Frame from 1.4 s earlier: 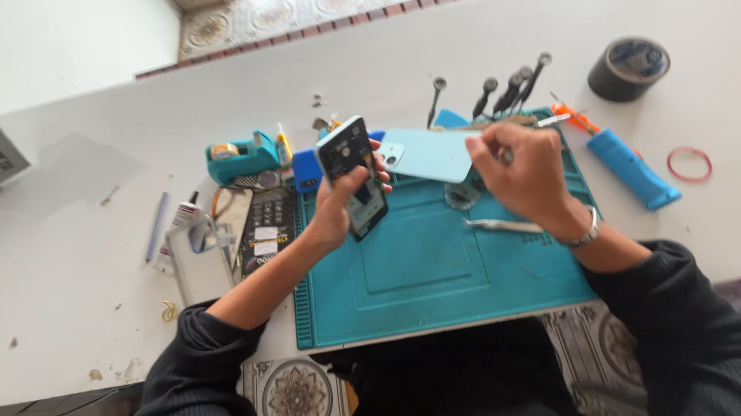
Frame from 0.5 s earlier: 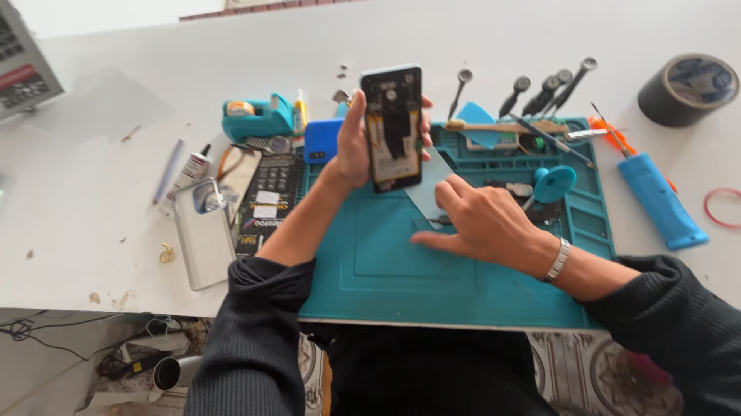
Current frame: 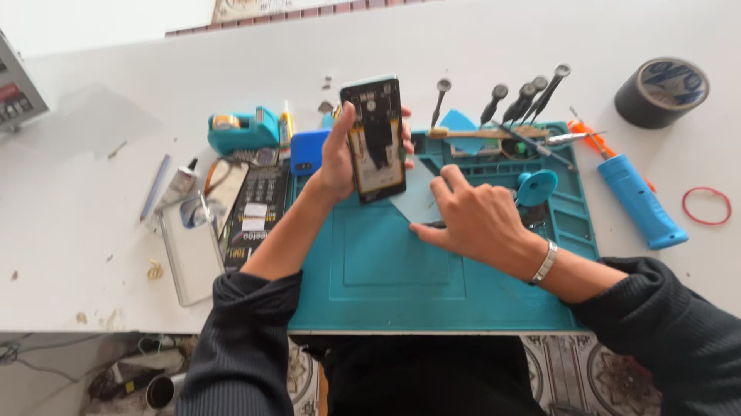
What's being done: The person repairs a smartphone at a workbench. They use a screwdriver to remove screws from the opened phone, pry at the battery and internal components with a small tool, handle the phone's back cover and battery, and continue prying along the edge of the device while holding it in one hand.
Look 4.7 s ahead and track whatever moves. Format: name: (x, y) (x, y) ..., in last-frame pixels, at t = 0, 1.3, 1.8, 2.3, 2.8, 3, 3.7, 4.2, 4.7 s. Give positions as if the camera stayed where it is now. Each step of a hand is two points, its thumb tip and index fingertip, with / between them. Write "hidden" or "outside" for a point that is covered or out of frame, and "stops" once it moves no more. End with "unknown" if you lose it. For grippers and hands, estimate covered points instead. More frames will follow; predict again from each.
opened smartphone with exposed internals: (375, 139) (381, 171) (381, 165) (379, 168) (383, 167) (381, 166) (383, 166) (376, 156) (373, 157)
pale blue phone back cover: (415, 194) (425, 183) stops
small gray precision screwdriver: (438, 223) (441, 207) (449, 172) (448, 218) (443, 219) (444, 217) (445, 216) (452, 209) (451, 203)
left hand: (348, 102)/(407, 112) (397, 177)/(417, 161) (396, 154)/(416, 149) (389, 158)/(407, 144) (394, 153)/(410, 143) (392, 153)/(408, 142) (394, 152)/(409, 141) (360, 134)/(399, 121) (362, 133)/(397, 121)
right hand: (415, 229)/(449, 192) (429, 223)/(445, 189) (444, 181)/(448, 167) (436, 220)/(435, 212) (436, 233)/(447, 216) (440, 229)/(440, 211) (439, 227)/(452, 213) (441, 220)/(451, 206) (440, 212)/(452, 198)

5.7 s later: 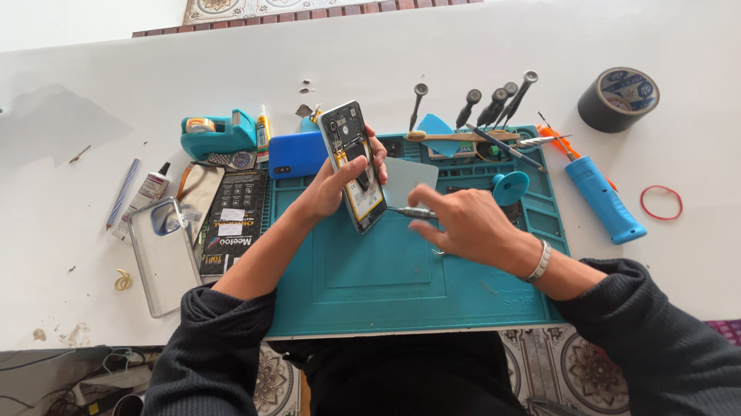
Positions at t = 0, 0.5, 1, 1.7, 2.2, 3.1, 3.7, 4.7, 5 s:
right hand: (416, 229)/(420, 202) (420, 219)/(424, 185) (420, 223)/(427, 194) (418, 218)/(428, 204) (420, 220)/(427, 203) (420, 221)/(425, 170) (426, 222)/(422, 189) (420, 215)/(424, 200) (418, 217)/(422, 200)

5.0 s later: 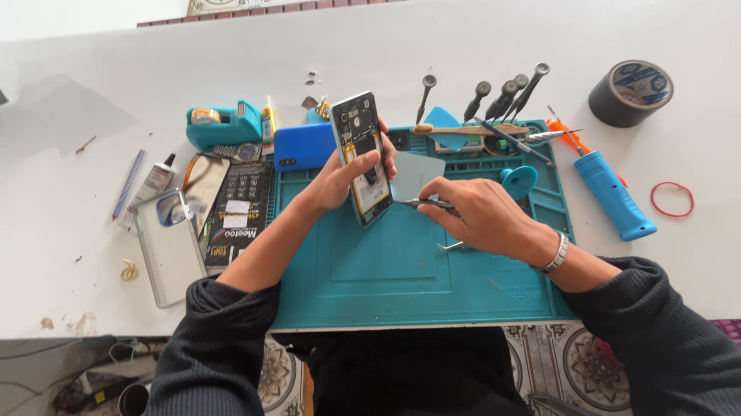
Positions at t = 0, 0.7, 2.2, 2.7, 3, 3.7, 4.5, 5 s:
small gray precision screwdriver: (431, 203) (432, 229) (428, 206) (427, 202) (430, 203) (435, 201) (433, 203) (447, 216)
left hand: (376, 154)/(387, 131) (376, 154)/(387, 131) (364, 137)/(398, 123) (366, 136)/(396, 122) (369, 137)/(398, 122) stops
right hand: (423, 212)/(427, 195) (424, 240)/(416, 219) (425, 215)/(416, 193) (425, 208)/(426, 193) (426, 207)/(428, 191) (431, 209)/(436, 176) (428, 212)/(432, 175) (438, 221)/(441, 207)

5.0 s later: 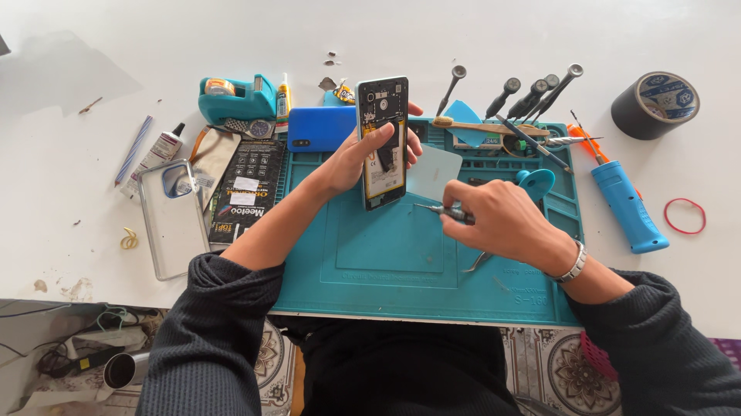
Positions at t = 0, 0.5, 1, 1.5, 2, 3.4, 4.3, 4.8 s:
small gray precision screwdriver: (454, 213) (447, 208) (447, 220) (443, 225) hidden (444, 202) stops
left hand: (390, 124)/(419, 111) (389, 122)/(419, 112) (392, 124)/(421, 112) (391, 123)/(420, 112) (391, 124)/(420, 113) (394, 127)/(422, 108) (386, 123)/(420, 112) (394, 163)/(416, 135)
right hand: (445, 217)/(449, 204) (439, 216)/(435, 195) (442, 227)/(439, 216) (448, 234)/(445, 222) (441, 240)/(443, 229) (440, 211)/(442, 193) (433, 212)/(439, 196) (432, 208)/(438, 197)

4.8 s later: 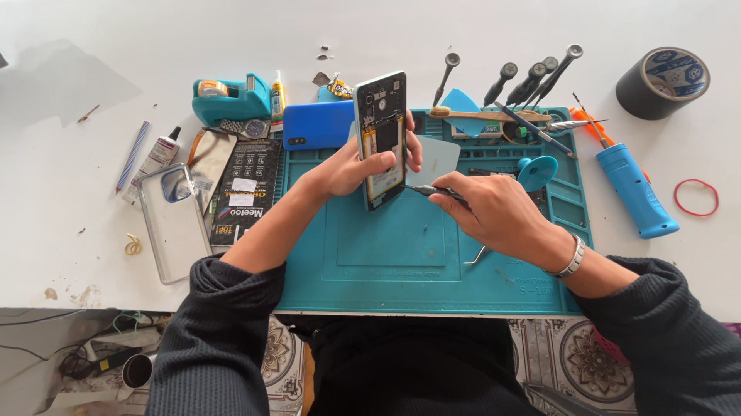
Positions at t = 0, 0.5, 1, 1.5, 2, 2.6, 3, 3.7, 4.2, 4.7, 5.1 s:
small gray precision screwdriver: (443, 193) (427, 188) (440, 189) (442, 190) (444, 187) (451, 197) (463, 218) (476, 231) (470, 228) (443, 190) (430, 198)
left hand: (392, 157)/(414, 127) (395, 146)/(409, 127) (396, 146)/(409, 126) (397, 145)/(408, 127) (397, 140)/(409, 128) stops
right hand: (434, 200)/(440, 189) (442, 198)/(427, 187) (431, 202)/(449, 165) (439, 206)/(451, 165) (436, 195)/(445, 186) (447, 205)/(451, 191) (470, 231)/(449, 204) (484, 249)/(435, 216) (486, 243)/(435, 217) (441, 201)/(424, 176) (432, 211)/(416, 186)

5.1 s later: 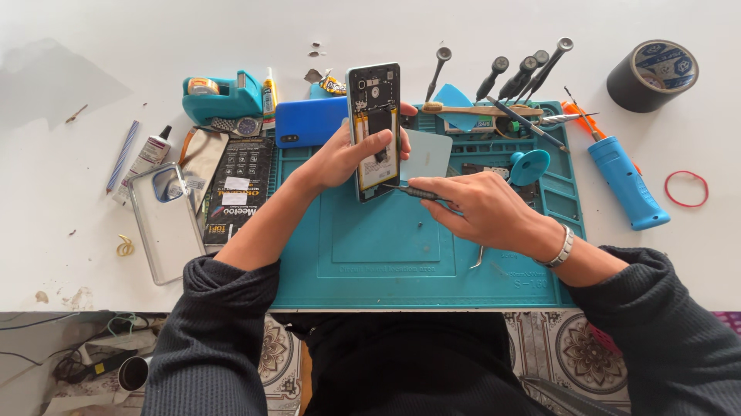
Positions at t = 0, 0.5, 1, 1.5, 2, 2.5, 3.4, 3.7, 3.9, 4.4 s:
small gray precision screwdriver: (425, 194) (427, 194) (427, 193) (429, 193) (429, 193) (434, 190) (461, 220) (460, 224) (458, 227) (441, 202)
right hand: (427, 206)/(411, 182) (425, 207)/(411, 182) (425, 207)/(416, 184) (428, 207)/(419, 186) (430, 206)/(420, 184) (437, 202)/(428, 182) (464, 225)/(435, 203) (460, 232)/(425, 214) (459, 234)/(433, 213) (438, 212)/(432, 202)

